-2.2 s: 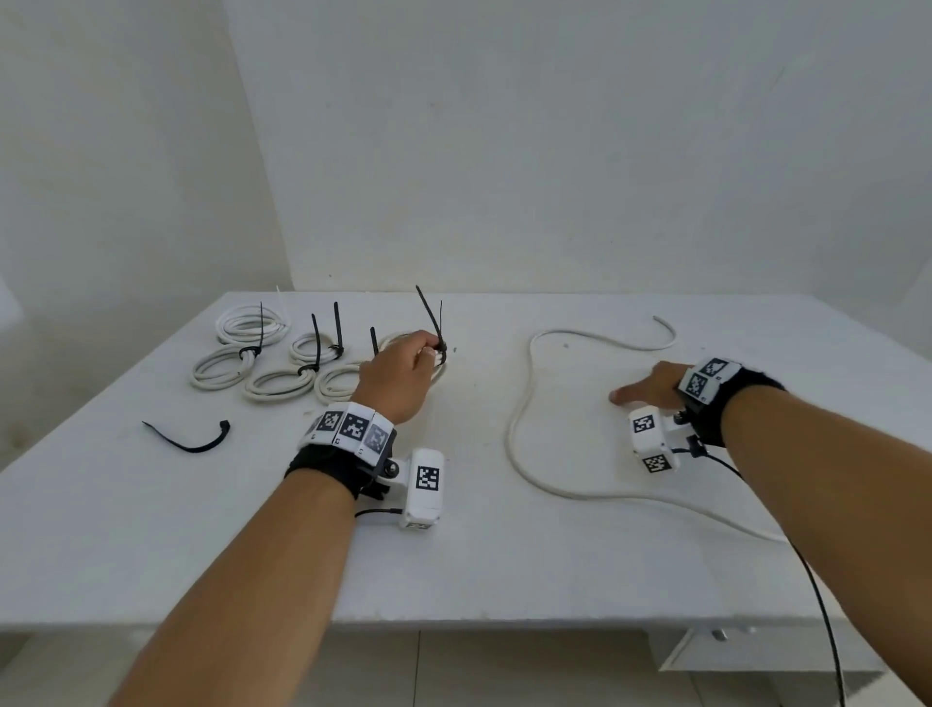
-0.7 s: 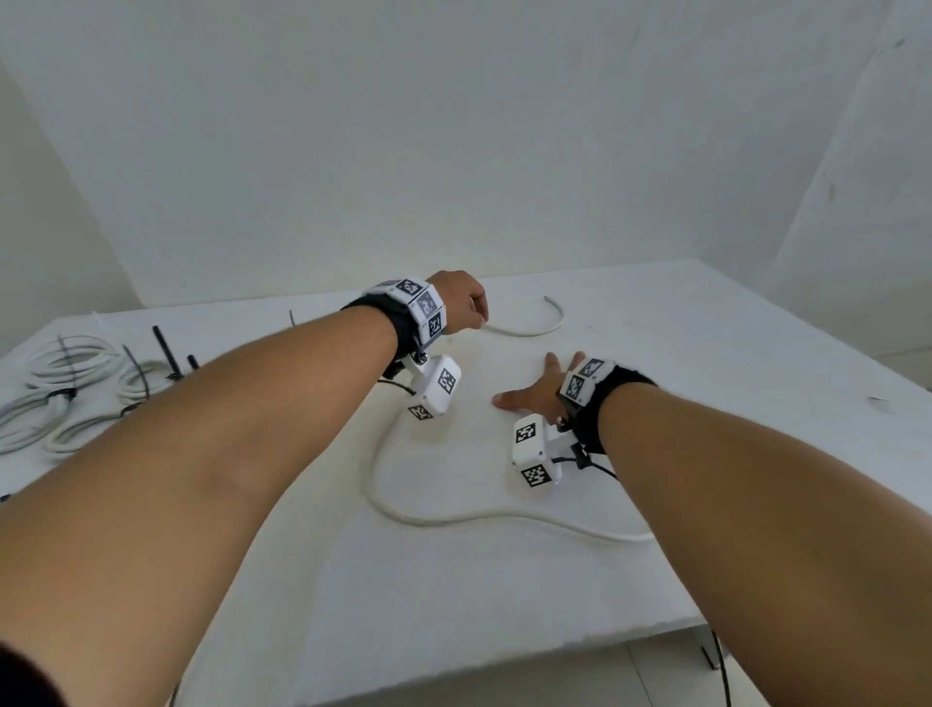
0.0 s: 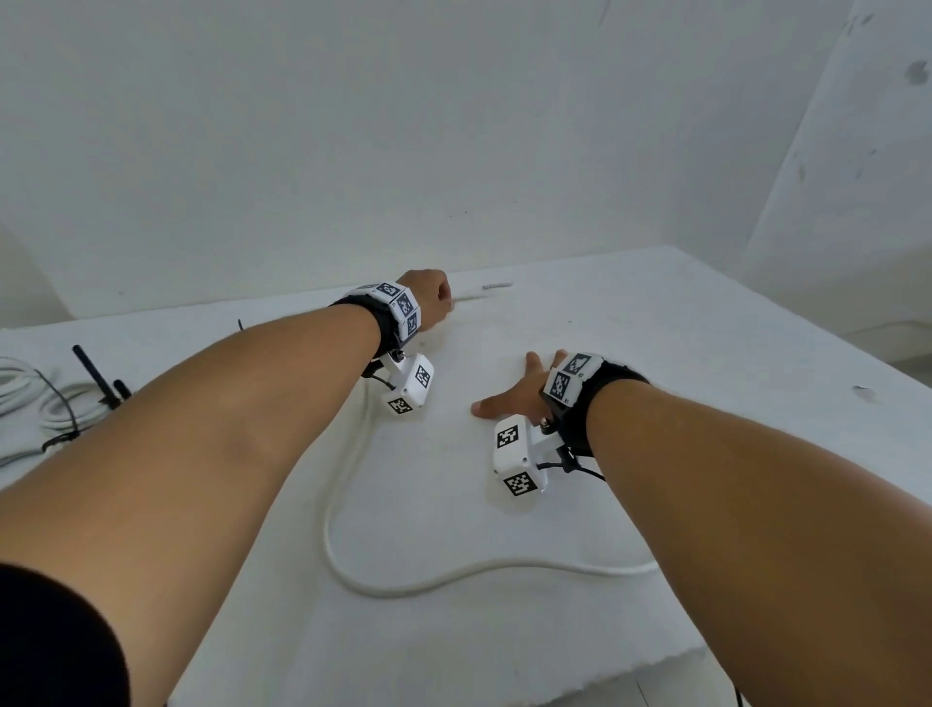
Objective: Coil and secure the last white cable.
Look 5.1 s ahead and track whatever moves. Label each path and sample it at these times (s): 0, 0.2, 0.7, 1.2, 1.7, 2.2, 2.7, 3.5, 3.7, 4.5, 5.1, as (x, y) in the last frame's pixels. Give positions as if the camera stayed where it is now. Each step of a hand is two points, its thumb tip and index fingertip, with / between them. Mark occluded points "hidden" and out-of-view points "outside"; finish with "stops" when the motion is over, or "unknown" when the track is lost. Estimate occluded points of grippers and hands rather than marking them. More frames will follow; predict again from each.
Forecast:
long white cable: (338, 571) (335, 593) (326, 614) (375, 539) (464, 420) (380, 277) (203, 324) (202, 456) (246, 431) (147, 440) (248, 442)
left hand: (449, 302)/(444, 303) (402, 253)/(406, 245) (279, 240)/(310, 238) (236, 262)/(235, 259) (219, 257)/(180, 286) (169, 299)/(153, 334) (169, 317)/(150, 387) (131, 342)/(151, 389) (189, 389)/(182, 437) outside/(1, 396) (219, 391)/(213, 465)
right hand: (479, 407)/(534, 359) (477, 408)/(536, 360) (424, 369)/(456, 384) (354, 385)/(345, 401) (460, 208)/(447, 229) (394, 289)/(414, 204) (238, 297)/(223, 317) (185, 471)/(216, 485) (204, 463)/(212, 467) (194, 414)/(175, 461) (226, 478)/(227, 475)

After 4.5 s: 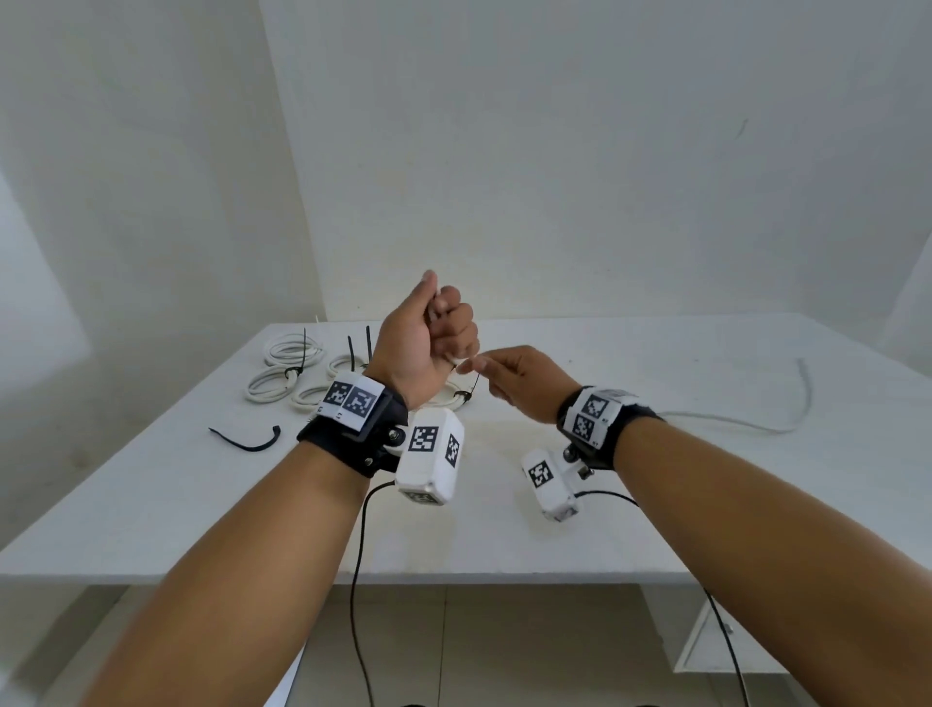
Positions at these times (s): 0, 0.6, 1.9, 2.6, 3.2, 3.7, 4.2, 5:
long white cable: (457, 361) (484, 385) (476, 397) (510, 348) (454, 368) (476, 378) (492, 359) (483, 366)
left hand: (436, 275)/(442, 314) (479, 349)/(471, 391) (455, 307)/(466, 339) (508, 347)/(471, 379) (418, 278)/(444, 306) (478, 319)/(476, 392) (481, 323)/(454, 365) (482, 298)/(475, 361)
right hand: (473, 355)/(461, 379) (485, 394)/(483, 394) (487, 402)/(487, 411) (521, 340)/(517, 343) (470, 392)/(467, 412) (491, 370)/(487, 368) (501, 353)/(488, 325) (499, 350)/(494, 323)

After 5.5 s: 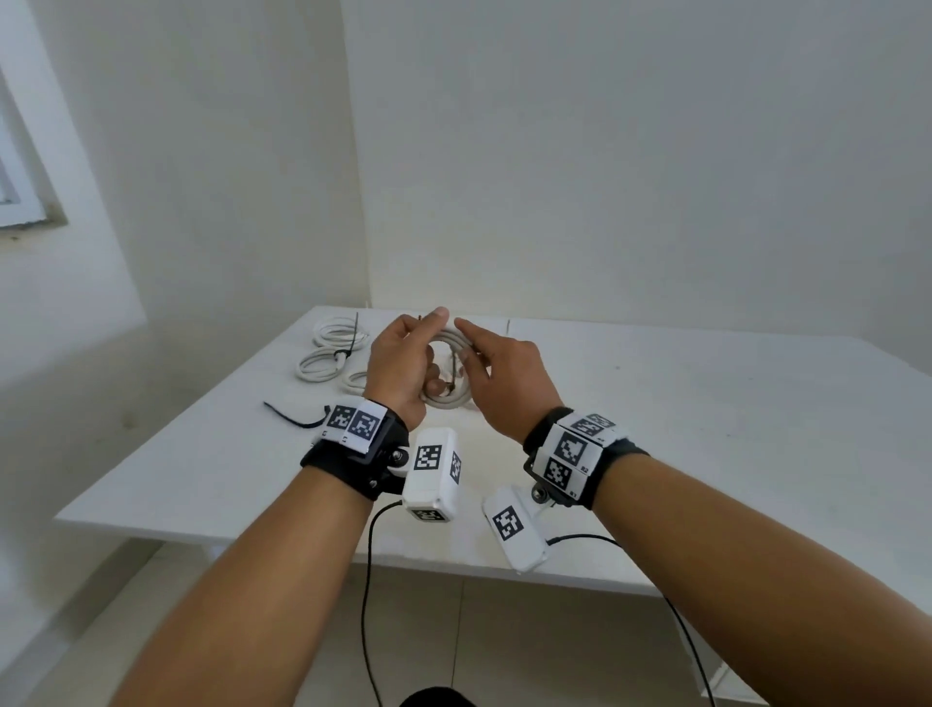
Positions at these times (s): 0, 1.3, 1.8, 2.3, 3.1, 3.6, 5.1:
long white cable: (447, 369) (358, 400) (562, 391) (554, 408) (545, 391) (552, 401) (550, 400)
black zip tie: (297, 421) (415, 401) (601, 369) (565, 361) (535, 377) (566, 365) (568, 368)
left hand: (444, 312)/(423, 337) (346, 357)/(329, 372) (562, 346)/(540, 357) (559, 369)/(556, 379) (533, 352)/(535, 362) (556, 358)/(554, 369) (557, 363)/(551, 373)
right hand: (466, 348)/(459, 318) (437, 381)/(438, 395) (615, 358)/(627, 350) (558, 377)/(563, 383) (547, 413)/(542, 381) (575, 352)/(578, 352) (580, 355)/(574, 365)

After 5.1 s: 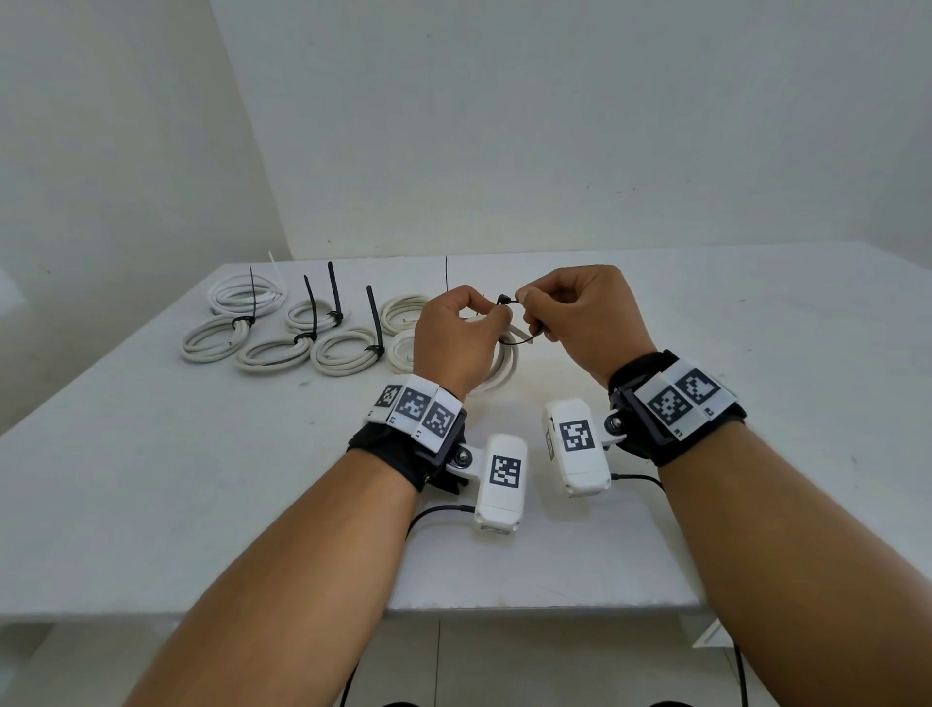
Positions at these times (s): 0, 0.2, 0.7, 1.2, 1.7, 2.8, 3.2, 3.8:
long white cable: (497, 357) (495, 356) (500, 356) (524, 374) (515, 369) (507, 336) (556, 289) hidden
black zip tie: (515, 313) (514, 314) (520, 324) (540, 335) (529, 311) (509, 280) (565, 252) (547, 278)
left hand: (502, 308)/(495, 321) (500, 309)/(495, 321) (513, 306)/(510, 317) (536, 325)/(538, 334) (513, 311)/(511, 330) (488, 306)/(513, 298) (556, 297)/(553, 277) (527, 310)/(520, 310)
right hand: (530, 294)/(523, 309) (528, 291)/(522, 305) (523, 289)/(522, 300) (543, 297)/(548, 312) (533, 286)/(524, 308) (592, 296)/(598, 305) (597, 371)/(644, 334) (607, 378)/(648, 327)

